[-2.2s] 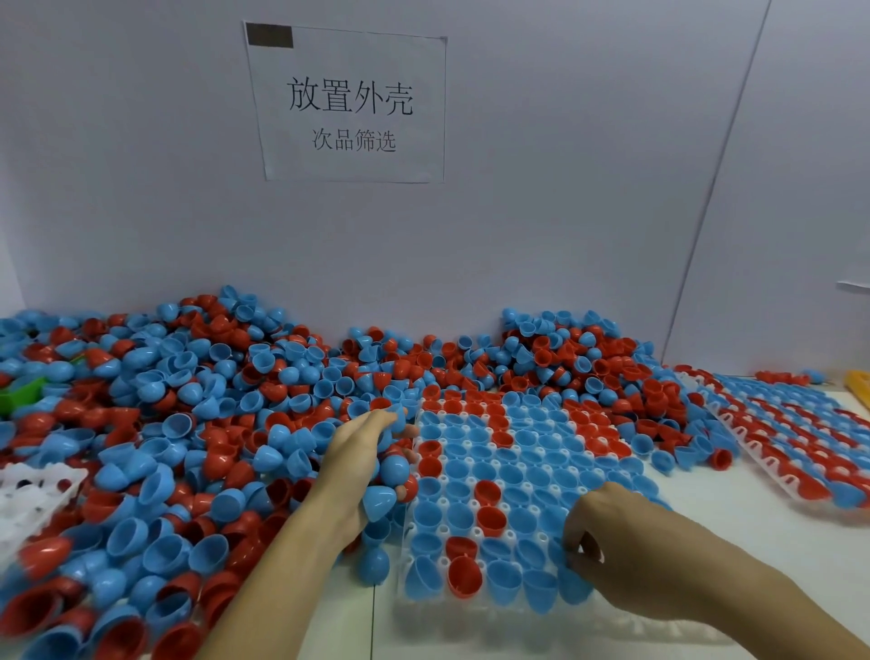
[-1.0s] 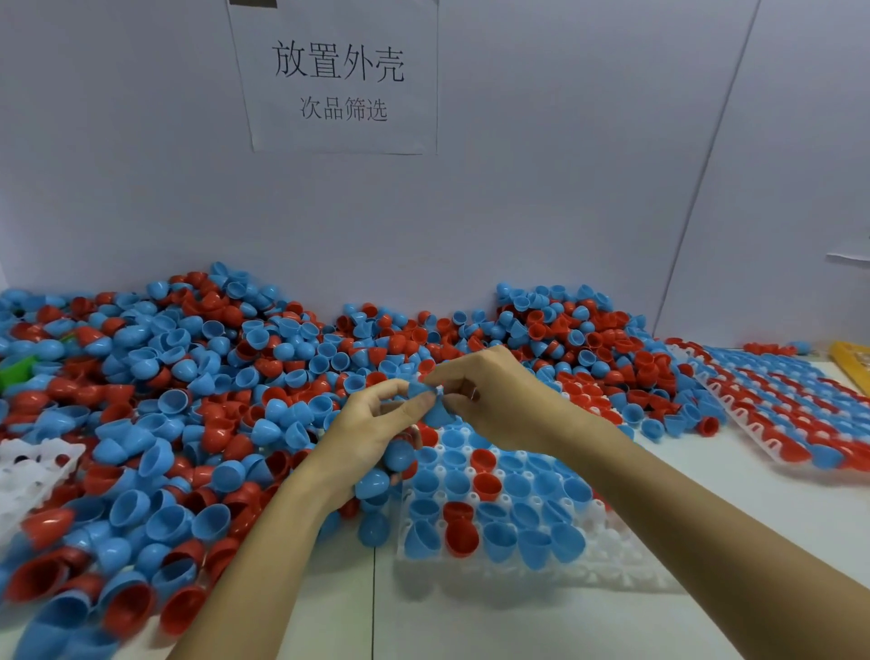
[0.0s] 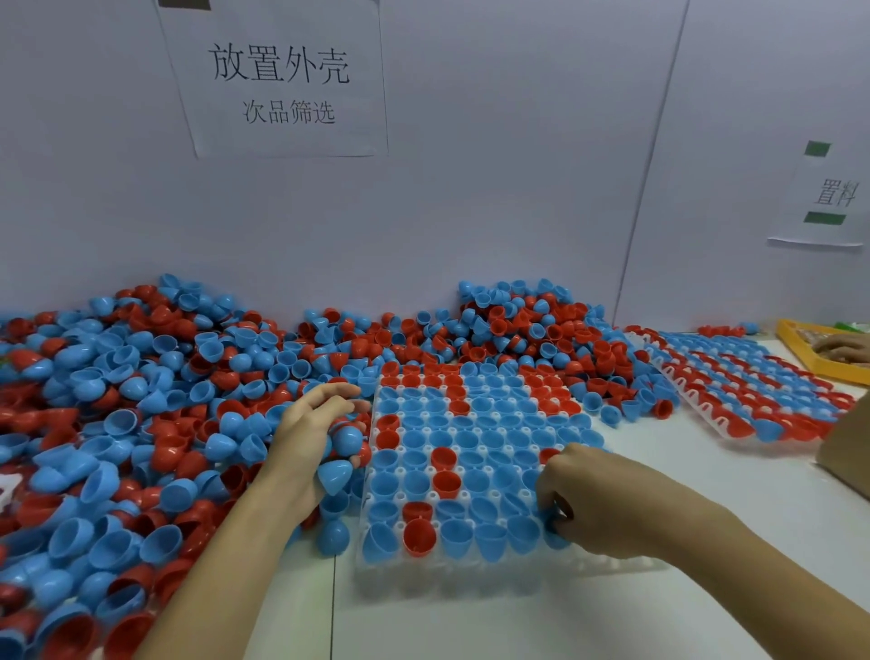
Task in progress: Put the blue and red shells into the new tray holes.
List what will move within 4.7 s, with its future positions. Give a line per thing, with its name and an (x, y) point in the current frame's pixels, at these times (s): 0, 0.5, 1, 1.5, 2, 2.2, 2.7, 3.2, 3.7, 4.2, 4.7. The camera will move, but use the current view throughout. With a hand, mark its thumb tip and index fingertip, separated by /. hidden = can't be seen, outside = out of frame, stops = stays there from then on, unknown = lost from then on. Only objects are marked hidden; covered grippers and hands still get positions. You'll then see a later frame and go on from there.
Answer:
handful of blue shells: (341, 457) (348, 442) (334, 426) (370, 436) (375, 450) (376, 442) (378, 421) (383, 421) (397, 420) (406, 404) (398, 413)
blue plastic shell: hidden hidden (357, 436) (395, 390) (408, 404) (461, 415) (585, 517) (588, 525) hidden hidden hidden
red plastic shell: hidden hidden hidden hidden hidden (395, 440) (381, 425) (367, 411) (383, 437) (421, 419) (414, 416)
left hand: (353, 400)/(361, 394) (350, 409)/(358, 384) (337, 390)/(341, 374) (388, 389)/(392, 386) (406, 404)/(412, 398) (388, 408)/(404, 394) (382, 410)/(381, 385) (395, 418)/(381, 385) (397, 405)/(390, 398) (393, 404)/(406, 390) (396, 405)/(403, 386)
right hand: (547, 519)/(536, 509) (453, 438)/(438, 421) (338, 442)/(351, 448) (401, 392)/(388, 429) (398, 418)/(389, 396) (443, 413)/(434, 400) (570, 514)/(563, 497) (573, 507)/(555, 496) (400, 452)/(398, 390) (419, 399)/(405, 393) (404, 398)/(399, 387)

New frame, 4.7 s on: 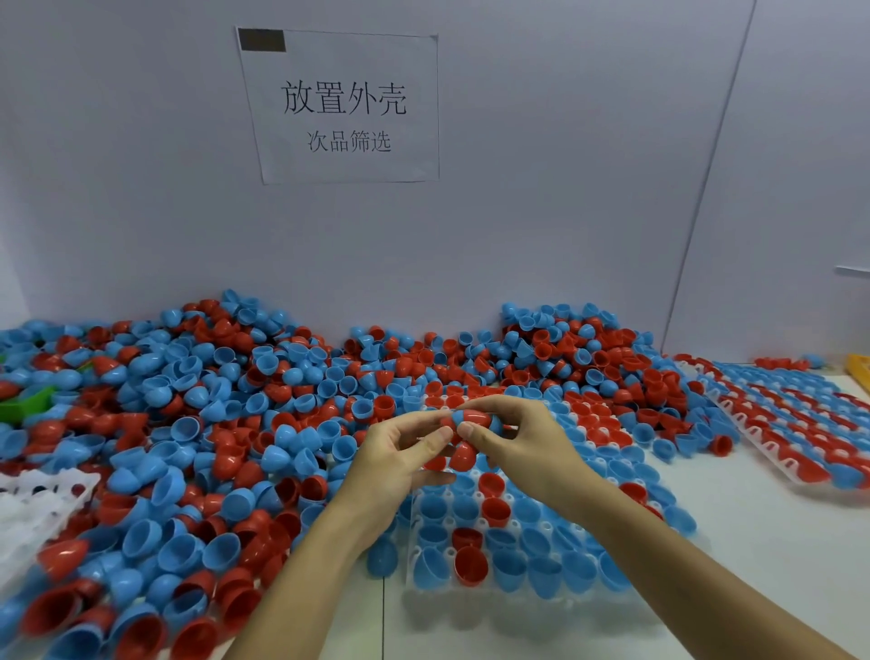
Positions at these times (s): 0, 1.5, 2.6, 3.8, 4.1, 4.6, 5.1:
red plastic shell: (466, 440) (466, 448) (438, 433) (409, 427) (423, 417) (482, 426) (680, 522)
left hand: (450, 427)/(455, 408) (438, 429)/(449, 415) (425, 423)/(431, 419) (406, 420)/(417, 436) (423, 412)/(422, 410) (465, 445)/(454, 413) (449, 437)/(444, 419)
right hand: (457, 421)/(452, 410) (463, 423)/(445, 423) (469, 413)/(457, 440) (418, 426)/(413, 416) (431, 411)/(431, 407) (482, 419)/(475, 419) (674, 509)/(656, 506)

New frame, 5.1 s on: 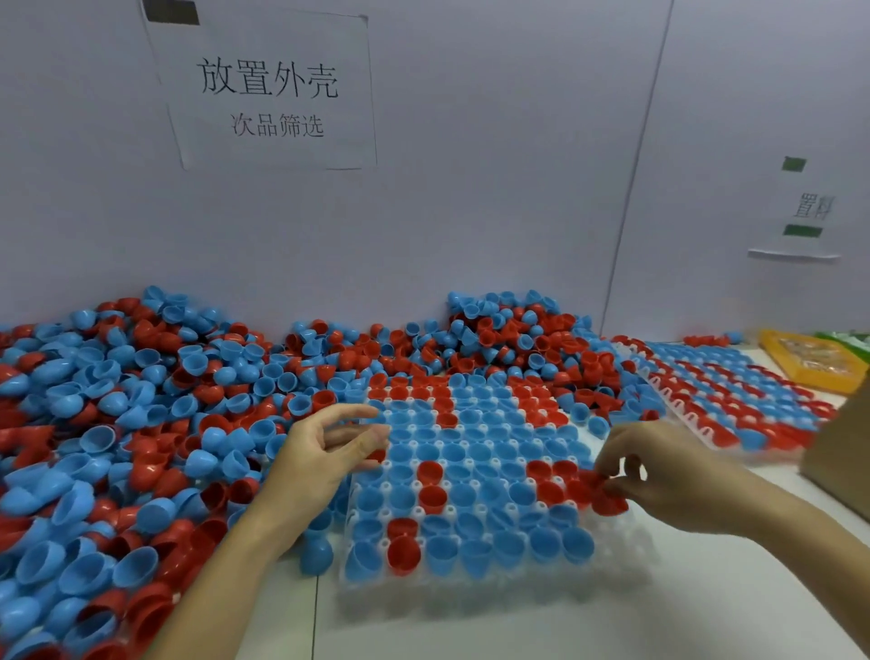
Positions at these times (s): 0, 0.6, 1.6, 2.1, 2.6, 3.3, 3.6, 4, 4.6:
red plastic shell: (604, 494) (603, 538) hidden hidden hidden hidden hidden hidden hidden
left hand: (382, 429)/(379, 411) (381, 432)/(386, 422) (519, 530)/(513, 528) (497, 508)/(498, 509) (482, 562)/(484, 550) (496, 578)/(492, 540) (501, 566)/(511, 519) (501, 559)/(506, 516) (448, 570)/(458, 531)
right hand: (599, 482)/(583, 480) (585, 530)/(575, 518) (524, 520)/(517, 514) (524, 518)/(509, 509) (506, 557)/(491, 541) (499, 569)/(485, 530) (483, 571)/(460, 509) (486, 573)/(461, 511) (474, 568)/(449, 515)

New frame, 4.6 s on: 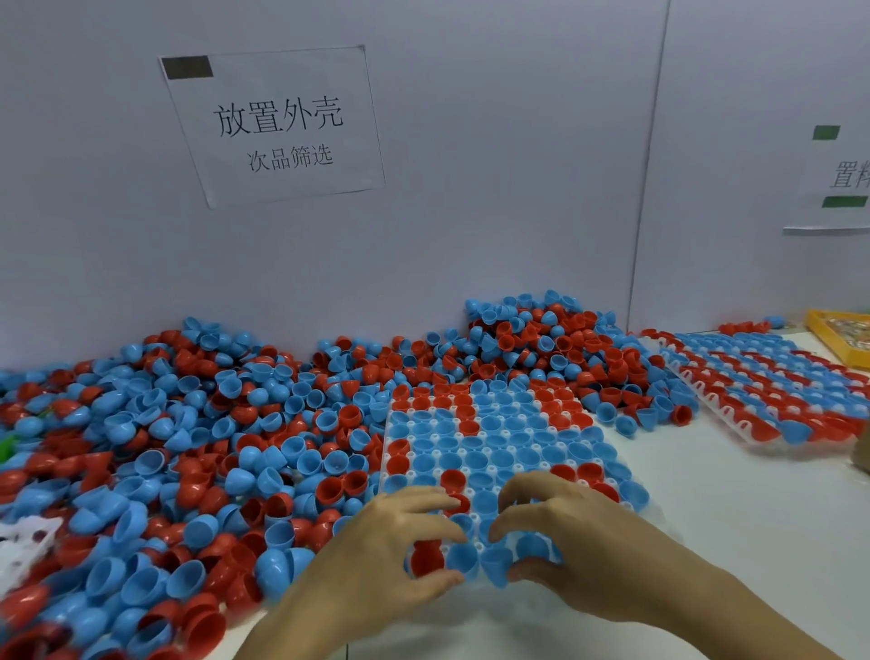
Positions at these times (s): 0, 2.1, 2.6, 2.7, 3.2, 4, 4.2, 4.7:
handful of red shells: hidden hidden hidden hidden (339, 380) (427, 435) (428, 437) (413, 425)

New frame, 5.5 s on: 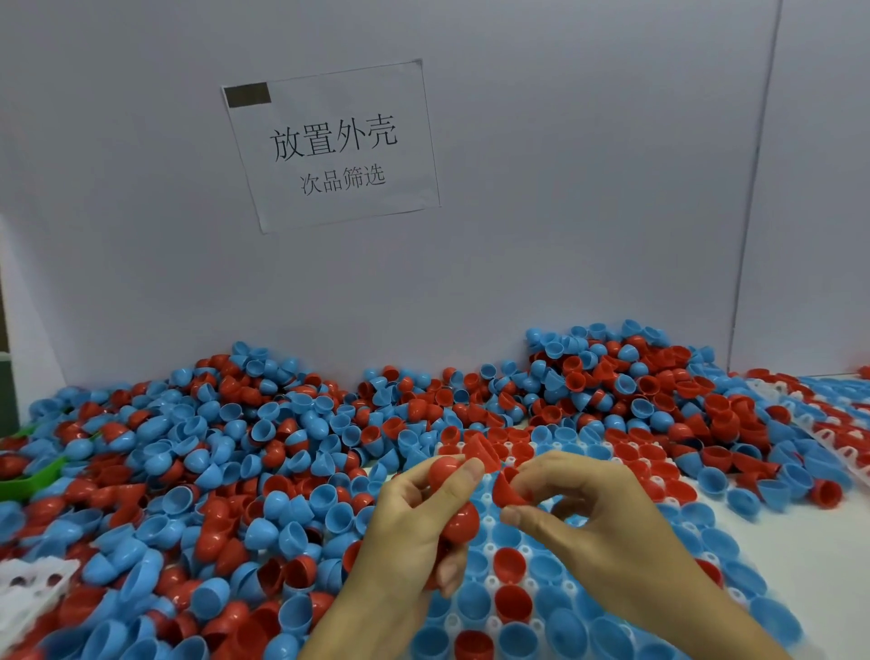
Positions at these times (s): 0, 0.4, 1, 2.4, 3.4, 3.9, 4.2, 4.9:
handful of red shells: (454, 506) (453, 509) (475, 520) (442, 518) hidden hidden hidden hidden
red plastic shell: (495, 472) (489, 485) (604, 487) outside hidden hidden hidden hidden
left hand: (487, 474)/(484, 493) (481, 470)/(482, 490) (503, 490)/(507, 484) (472, 510)/(490, 498) outside outside outside outside
right hand: (502, 516)/(499, 511) (508, 496)/(503, 480) (605, 479)/(585, 460) (736, 636)/(704, 607) outside/(575, 622) outside/(576, 625) (597, 637)/(580, 616) (589, 577)/(570, 546)

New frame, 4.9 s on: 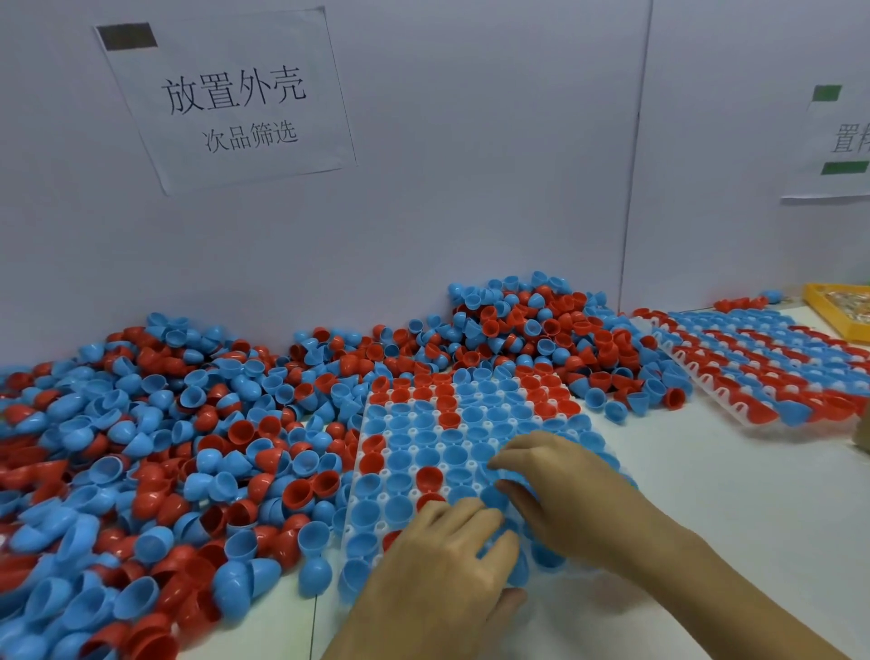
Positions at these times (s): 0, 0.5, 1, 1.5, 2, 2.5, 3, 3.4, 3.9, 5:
left hand: (514, 638)/(499, 597) (505, 571)/(511, 594) (521, 582)/(506, 568) (349, 537)/(349, 545) (342, 546)/(351, 548) (327, 528)/(343, 536) (501, 517)/(485, 447) (502, 518)/(486, 443) (493, 523)/(499, 523) (508, 591)/(495, 555)
right hand: (488, 475)/(476, 456) (476, 484)/(471, 463) (476, 467)/(470, 458) (361, 550)/(352, 535) (345, 555)/(342, 547) (508, 430)/(487, 423) (488, 498)/(475, 458) (495, 504)/(479, 454) (500, 581)/(490, 556) (498, 588)/(488, 555)

